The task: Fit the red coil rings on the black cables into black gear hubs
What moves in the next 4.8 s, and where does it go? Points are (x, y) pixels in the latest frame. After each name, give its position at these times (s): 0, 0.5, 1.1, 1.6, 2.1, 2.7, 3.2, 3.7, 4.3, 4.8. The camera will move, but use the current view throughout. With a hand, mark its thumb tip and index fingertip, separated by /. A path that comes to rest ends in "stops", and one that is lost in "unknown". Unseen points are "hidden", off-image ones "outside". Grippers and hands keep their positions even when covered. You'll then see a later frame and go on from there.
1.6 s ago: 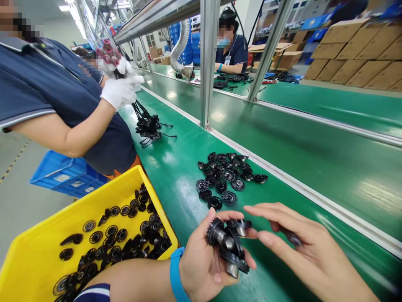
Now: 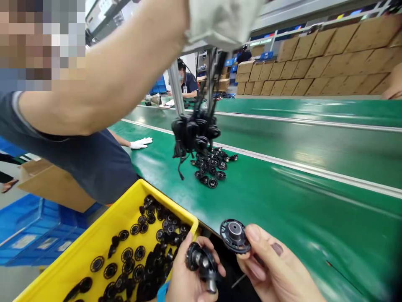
black gear hub: (235, 236) (226, 226) (219, 217) (229, 178) stops
black gear hub: hidden hidden hidden (206, 232) (229, 221) (252, 222) (237, 212) (230, 194) (230, 186) (230, 186)
black gear hub: hidden hidden hidden (200, 221) (219, 210) (227, 213) (233, 227) (237, 218) (237, 209) (237, 210)
black gear hub: (195, 256) (194, 265) (187, 250) (186, 221) (208, 212) (221, 211) (220, 218) (218, 216) (221, 207) (216, 210)
left hand: (195, 230)/(210, 244) (194, 236)/(211, 250) (190, 229)/(204, 240) (185, 208)/(200, 210) (199, 196)/(219, 195) (248, 232)/(240, 221) (225, 206)/(237, 213) (225, 209)/(238, 207) (241, 229)/(243, 210) (223, 210)/(235, 197)

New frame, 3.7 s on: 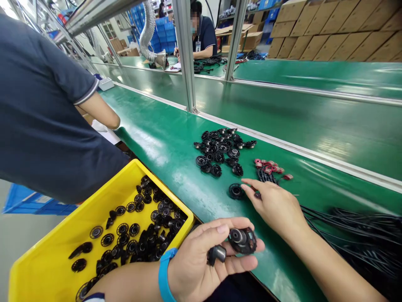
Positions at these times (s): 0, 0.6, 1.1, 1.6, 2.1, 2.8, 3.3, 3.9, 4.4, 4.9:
black gear hub: (242, 241) (245, 229) (245, 229) (250, 234) (255, 239) (244, 221) (253, 221) (265, 221) (253, 201) (244, 186)
black gear hub: (215, 254) (221, 260) (212, 259) (211, 253) (214, 249) (213, 237) (221, 248) (229, 269) (226, 177) (214, 172)
left hand: (227, 224)/(246, 223) (248, 271)/(255, 237) (224, 234)/(244, 211) (224, 237)/(248, 214) (224, 236)/(257, 219) (218, 219)/(243, 212) (229, 227)/(233, 196) (244, 293)/(244, 234) (230, 207)/(238, 182) (309, 259)/(322, 198)
right hand: (245, 186)/(242, 182) (256, 230)/(250, 216) (257, 237)/(251, 219) (253, 246)/(255, 222) (249, 249)/(261, 230) (245, 227)/(240, 214) unknown

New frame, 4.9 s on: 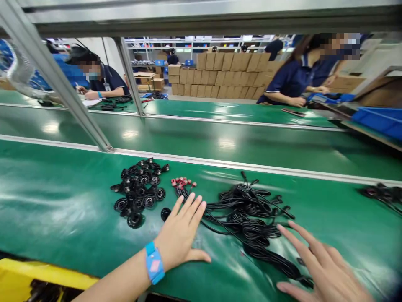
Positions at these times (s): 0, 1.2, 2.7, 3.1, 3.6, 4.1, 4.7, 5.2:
bundle of black cables with red coil rings: (251, 216) (271, 195) (275, 195) stops
black cable with red coil ring: hidden hidden (227, 192) (217, 204) (215, 230) (223, 241) stops
left hand: (213, 257)/(204, 202) (284, 215)/(274, 181) (222, 246)/(223, 234) (211, 221)/(214, 211) (219, 233)/(221, 217) (231, 254)/(219, 237) (227, 238)/(220, 236) (229, 249)/(218, 234)
right hand: (279, 271)/(281, 229) (294, 197)/(274, 179) (235, 192)/(236, 193) (237, 219)/(236, 222) (234, 241)/(230, 223) (232, 243)/(220, 232) (237, 236)/(234, 237) (237, 242)/(228, 230)

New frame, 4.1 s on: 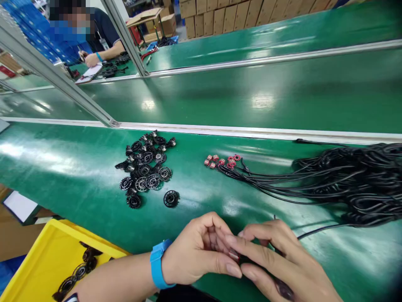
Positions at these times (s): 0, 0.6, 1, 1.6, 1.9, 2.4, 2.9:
black gear hub: (171, 199) (171, 199) (171, 199) (171, 199) (171, 193) (224, 225) (231, 235)
black cable with red coil ring: (234, 254) (238, 250) (237, 252) (258, 244) (363, 231) (258, 224) (238, 236)
left hand: (244, 280)/(229, 243) (241, 256)/(230, 242) (242, 270)/(228, 243) (229, 257)/(223, 219) (167, 204)/(182, 190) (230, 243)/(228, 221) (227, 242)/(230, 237)
right hand: (248, 262)/(230, 242) (259, 251)/(254, 255) (256, 258)/(245, 243) (282, 241)/(276, 239) (349, 221)/(350, 248) (272, 229)/(267, 227) (250, 239)/(244, 237)

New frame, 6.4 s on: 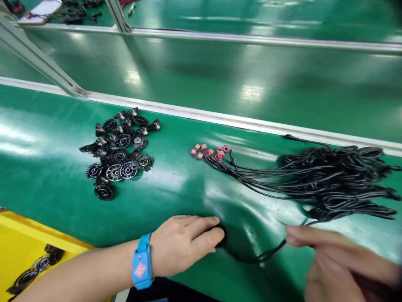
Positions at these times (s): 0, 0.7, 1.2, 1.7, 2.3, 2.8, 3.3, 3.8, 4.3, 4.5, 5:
black cable with red coil ring: (222, 238) (214, 238) stops
black cable with red coil ring: hidden hidden hidden hidden (196, 178) (189, 174) (199, 224) (206, 243) (209, 245) (208, 241) (210, 246)
left hand: (217, 249)/(220, 233) (226, 280)/(221, 219) (202, 210)/(205, 189) (199, 172)/(209, 174) (204, 174)/(201, 171) (184, 182)/(191, 181) (206, 236)/(208, 215) (208, 256)/(206, 232) (211, 249)/(209, 236) (208, 236)/(207, 235) (210, 238)/(208, 242)
right hand: (293, 229)/(281, 223) (241, 180)/(243, 174) (226, 166)/(225, 162) (224, 179)/(222, 175) (215, 180)/(221, 177) (218, 181)/(217, 174) (227, 237)/(223, 229) (217, 249)/(217, 229) (234, 255)/(222, 251) (225, 247)/(215, 228) (228, 248)/(223, 251)

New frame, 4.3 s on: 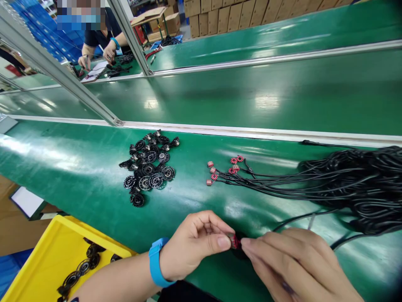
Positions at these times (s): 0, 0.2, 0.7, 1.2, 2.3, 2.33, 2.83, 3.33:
black gear hub: (168, 174) (168, 174) (168, 174) (168, 174) (196, 192) (201, 195) (217, 208) (221, 208)
black cable with red coil ring: (233, 242) (232, 239) (234, 243) (233, 240) (349, 218) (343, 218) (224, 209) (224, 206)
left hand: (234, 242)/(232, 235) (230, 231)/(230, 236) (232, 232)/(232, 242) (232, 237)/(231, 235) (203, 197)/(201, 179) (209, 202)/(206, 182) (218, 221)/(231, 191) (224, 224)/(231, 196)
right hand: (259, 254)/(245, 246) (248, 244)/(236, 225) (250, 243)/(247, 246) (245, 245)/(236, 229) (338, 215)/(336, 235) (337, 216)/(334, 236) (237, 214)/(228, 209) (245, 218)/(224, 211)

